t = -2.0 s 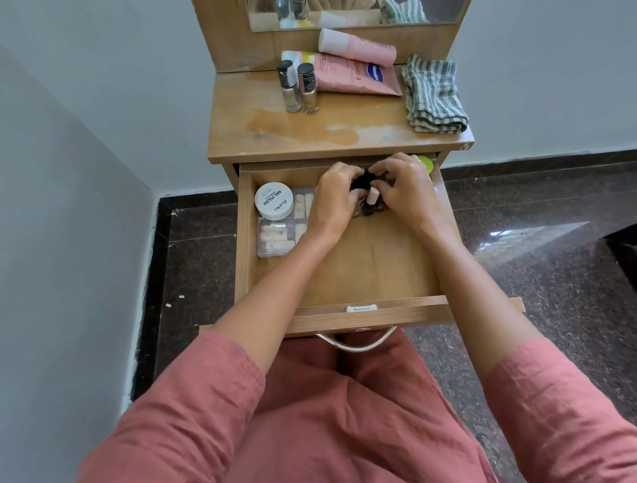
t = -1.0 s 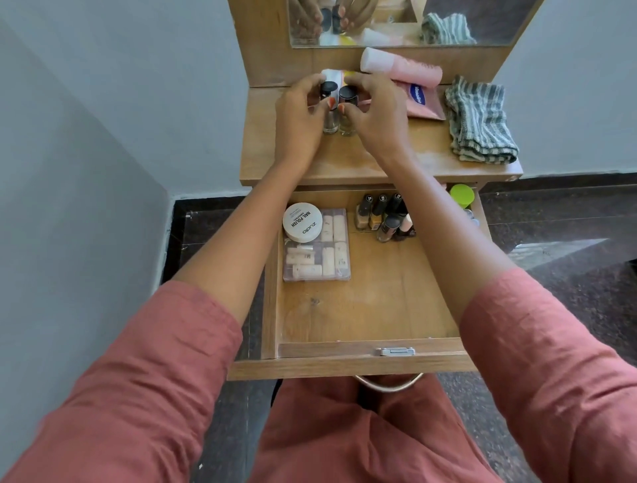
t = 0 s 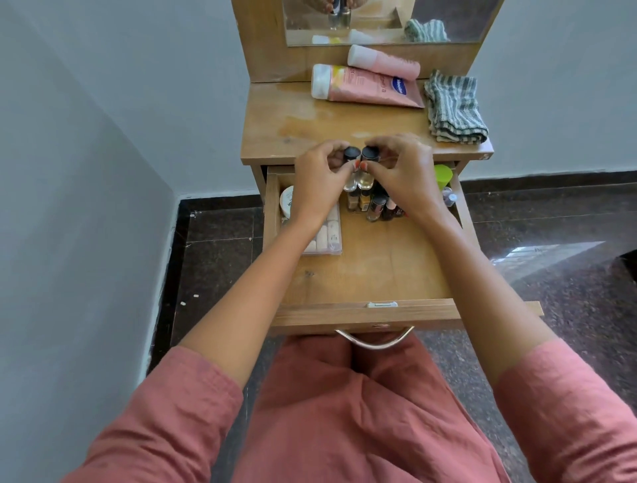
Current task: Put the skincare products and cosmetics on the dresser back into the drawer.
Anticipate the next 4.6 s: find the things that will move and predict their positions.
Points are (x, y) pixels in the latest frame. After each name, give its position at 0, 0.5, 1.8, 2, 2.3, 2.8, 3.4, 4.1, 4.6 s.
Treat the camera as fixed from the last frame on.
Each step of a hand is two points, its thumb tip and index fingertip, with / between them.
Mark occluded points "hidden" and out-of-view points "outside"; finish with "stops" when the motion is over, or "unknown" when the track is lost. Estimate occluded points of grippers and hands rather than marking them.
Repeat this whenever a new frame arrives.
silver nail polish bottle with black cap: (350, 169) (350, 205) stops
gold nail polish bottle with black cap: (367, 168) (368, 202) (361, 208) stops
pink Vaseline lotion tube: (366, 87) (366, 87) (366, 87) (366, 87) (366, 87) (366, 87) (362, 88) (372, 173) (397, 251)
small pink bottle with white cap: (384, 63) (384, 63) (384, 63) (384, 63) (384, 63) (379, 63) (381, 69) (394, 144) (412, 223)
left hand: (356, 159)/(350, 143) (355, 204)/(349, 192) (350, 194)/(349, 179) (349, 160)/(348, 146) (334, 105)/(326, 84) (330, 91)/(314, 66) (327, 79)/(320, 77) (322, 164)/(311, 151) (355, 246)/(345, 228)
right hand: (364, 162)/(366, 139) (371, 201)/(363, 182) (370, 190)/(364, 183) (374, 156)/(368, 151) (383, 97)/(381, 82) (391, 77)/(387, 52) (382, 86)/(384, 58) (398, 163)/(395, 132) (417, 240)/(413, 211)

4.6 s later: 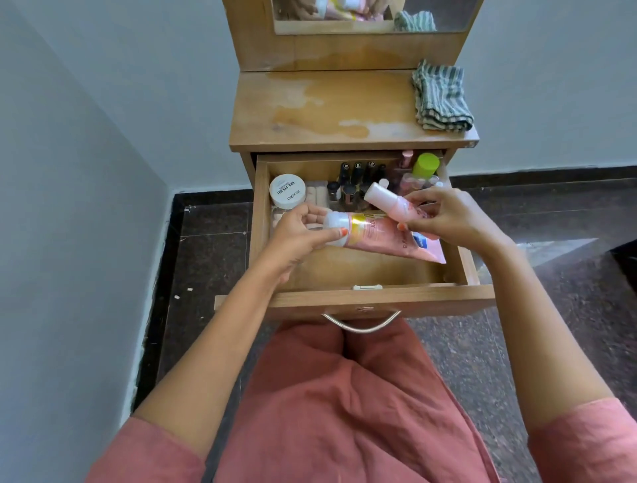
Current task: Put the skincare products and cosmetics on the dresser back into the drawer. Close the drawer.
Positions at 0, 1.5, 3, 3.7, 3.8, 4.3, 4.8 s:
pink Vaseline lotion tube: (383, 236) (386, 266) stops
small pink bottle with white cap: (398, 208) (389, 226) (403, 235) stops
left hand: (342, 231)/(332, 213) (370, 224)/(367, 215) (376, 235)/(375, 226) (372, 228)/(378, 220) (374, 240)/(385, 233) (366, 334)/(372, 323) (346, 345)/(353, 334)
right hand: (402, 224)/(400, 197) (397, 238)/(388, 211) (390, 265)/(384, 244) (395, 254)/(389, 238) (393, 256)/(384, 240) (383, 325)/(374, 322) (379, 336)/(371, 327)

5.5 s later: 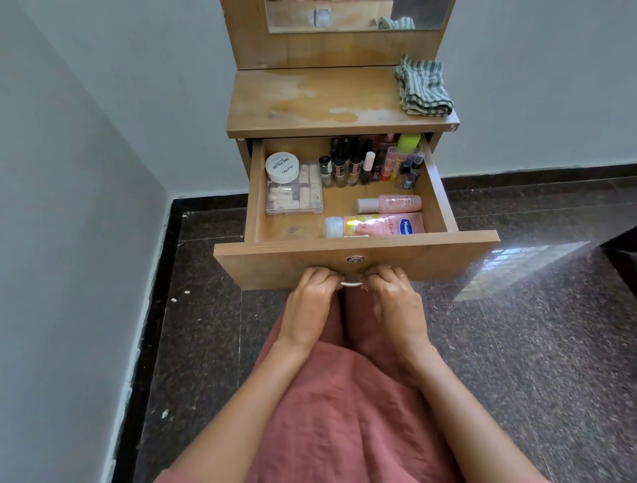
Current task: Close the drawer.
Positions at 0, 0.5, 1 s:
wooden drawer with metal handle: (348, 197) (345, 171) (344, 147)
left hand: (338, 286)/(340, 283) (331, 237)/(333, 239) (327, 192)/(331, 191)
right hand: (370, 292)/(364, 288) (363, 237)/(358, 237) (356, 194)/(351, 195)

